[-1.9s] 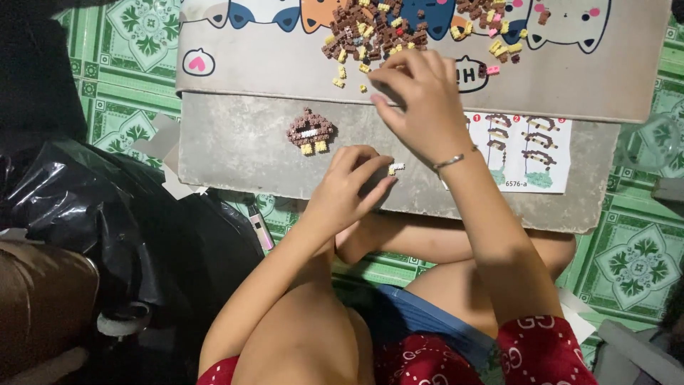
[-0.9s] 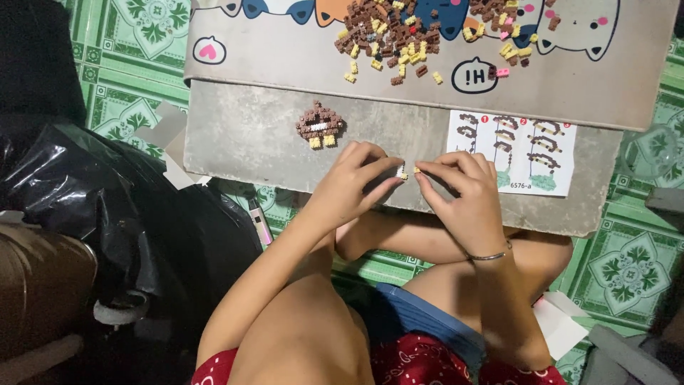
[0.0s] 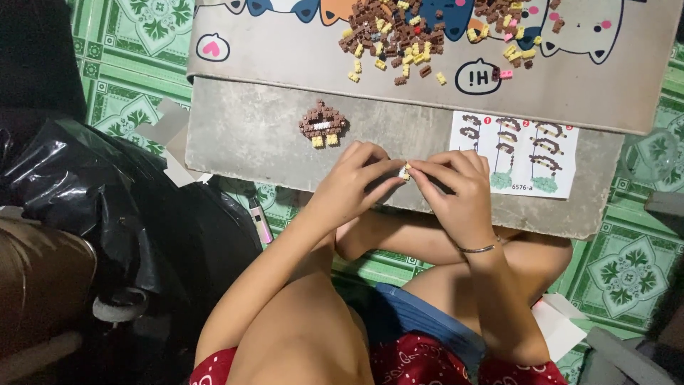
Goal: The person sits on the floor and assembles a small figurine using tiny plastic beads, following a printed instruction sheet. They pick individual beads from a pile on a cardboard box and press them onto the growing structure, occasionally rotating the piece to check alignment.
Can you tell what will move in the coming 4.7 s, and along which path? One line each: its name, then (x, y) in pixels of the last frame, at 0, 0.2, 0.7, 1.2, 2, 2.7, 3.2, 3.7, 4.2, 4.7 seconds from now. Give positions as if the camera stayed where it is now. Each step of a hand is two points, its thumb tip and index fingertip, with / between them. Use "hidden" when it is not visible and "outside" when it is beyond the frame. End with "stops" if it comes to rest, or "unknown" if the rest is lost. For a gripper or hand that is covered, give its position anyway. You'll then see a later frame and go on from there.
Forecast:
tiny brown brick: hidden hidden hidden hidden hidden hidden hidden (427, 157) (409, 174) (408, 175)
right hand: (413, 170)/(411, 164) (413, 170)/(410, 164) (414, 171)/(409, 171) (423, 197)/(420, 181) (532, 150)/(535, 133) (568, 31)/(559, 9) (495, 26)/(501, 26) (436, 165)/(431, 157) (414, 180)/(413, 175) (415, 179)/(412, 174)

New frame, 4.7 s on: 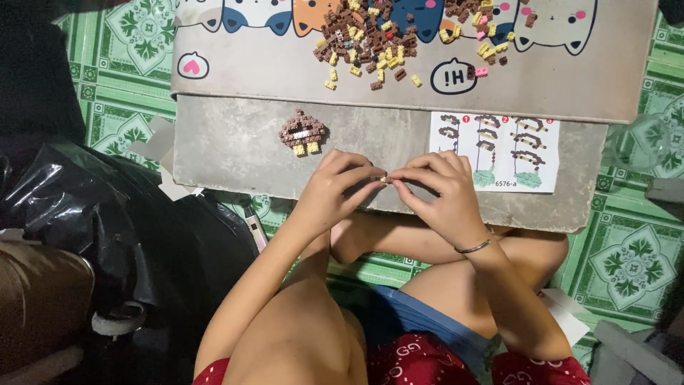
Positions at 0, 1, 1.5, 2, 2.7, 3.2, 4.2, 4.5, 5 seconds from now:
tiny brown brick: (400, 75) (400, 75) (400, 75) (400, 75) (398, 82) (399, 162) (385, 181) stops
left hand: (380, 183)/(383, 172) (379, 183)/(380, 173) (381, 183)/(381, 175) (377, 183)/(377, 177) (381, 188)/(388, 168) (384, 189)/(385, 163) (385, 190)/(381, 153) stops
right hand: (397, 182)/(393, 177) (395, 182)/(392, 176) (393, 178)/(394, 180) (381, 181)/(386, 190) (406, 84)/(402, 84) (413, 176)/(404, 170) (393, 186)/(390, 179) stops

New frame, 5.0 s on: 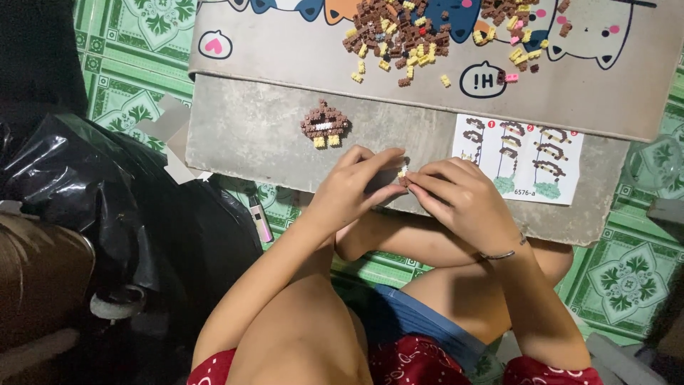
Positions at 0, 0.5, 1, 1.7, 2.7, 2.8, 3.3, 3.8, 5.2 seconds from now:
tiny brown brick: (404, 82) (404, 82) (404, 77) (421, 179) (407, 181) (406, 180) hidden hidden hidden
right hand: (413, 187)/(411, 180) (409, 203)/(405, 184) (404, 83)/(406, 79) (425, 187)/(419, 174) (410, 183)/(409, 178) (411, 183)/(410, 181) (412, 186)/(410, 183) (467, 282)/(459, 252) (444, 168)/(441, 155)

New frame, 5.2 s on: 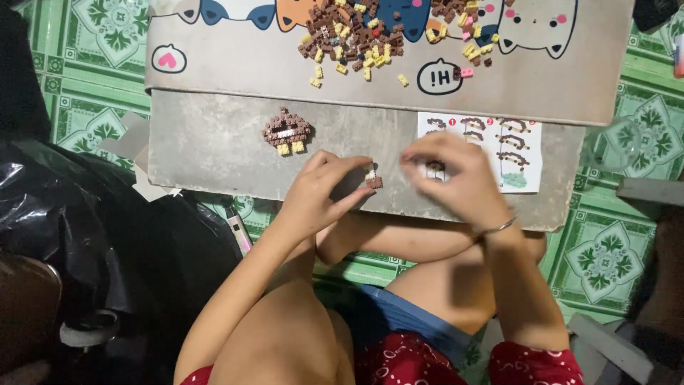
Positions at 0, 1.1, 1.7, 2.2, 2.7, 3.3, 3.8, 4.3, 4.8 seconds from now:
tiny brown brick: (405, 160) (382, 178) (380, 176) (382, 178) (381, 177) (381, 177) hidden hidden hidden
right hand: (406, 169)/(401, 156) (385, 183)/(382, 173) (387, 182)/(384, 180) (386, 185)/(381, 174) (386, 185)/(382, 172) (385, 184)/(382, 172) (385, 185)/(386, 176) (565, 233)/(576, 243) (523, 192)/(519, 192)

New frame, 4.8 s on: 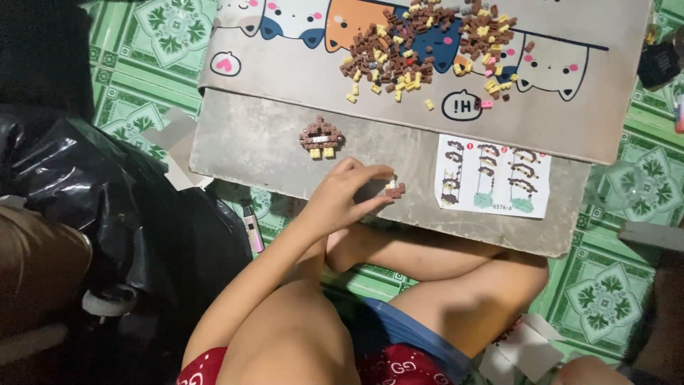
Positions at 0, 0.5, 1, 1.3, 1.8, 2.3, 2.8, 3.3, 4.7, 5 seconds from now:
long brown brick: hidden hidden hidden hidden hidden hidden (390, 94) (409, 174) (399, 185) hidden
left hand: (390, 201)/(391, 172) (384, 198)/(396, 173) (393, 198)/(390, 177) (390, 197)/(390, 177) (390, 196)/(389, 177) (390, 196)/(389, 179) (390, 195)/(389, 177) (389, 196)/(388, 177) (395, 203)/(381, 182) (380, 198)/(395, 170)
right hand: (532, 219)/(528, 218) (519, 105)/(522, 98) (488, 111)/(495, 109) (408, 191)/(406, 186) (406, 192)/(405, 188) (404, 195)/(403, 194) (391, 97)/(391, 91) (409, 173)/(407, 167) (434, 154)/(430, 147) (439, 69)/(431, 55)

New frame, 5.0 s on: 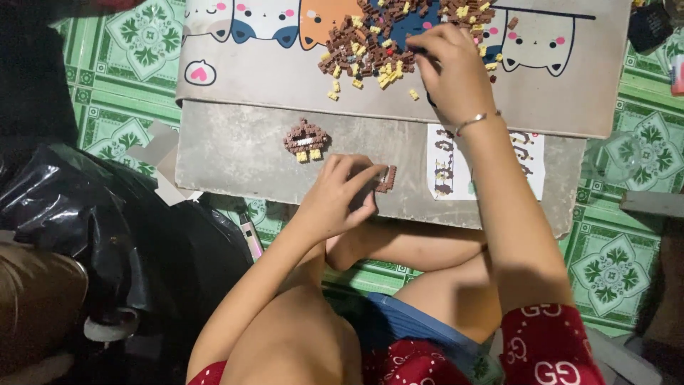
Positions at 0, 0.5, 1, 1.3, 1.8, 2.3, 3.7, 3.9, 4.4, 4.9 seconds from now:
tiny brown brick: hidden hidden (458, 42) (528, 145) (441, 201) (412, 182) (402, 180) stops
left hand: (372, 194)/(385, 164) (385, 194)/(379, 173) (375, 181)/(381, 167) (400, 192)/(370, 168) (385, 189)/(384, 166) (391, 193)/(391, 171) (390, 194)/(391, 174) stops
right hand: (421, 55)/(412, 41) (419, 51)/(412, 44) (463, 50)/(458, 39) (528, 150)/(531, 142) (447, 208)/(443, 204) (417, 187)/(414, 184) (406, 184)/(402, 183) (407, 185)/(402, 185) (419, 59)/(413, 43) (419, 64)/(418, 64)

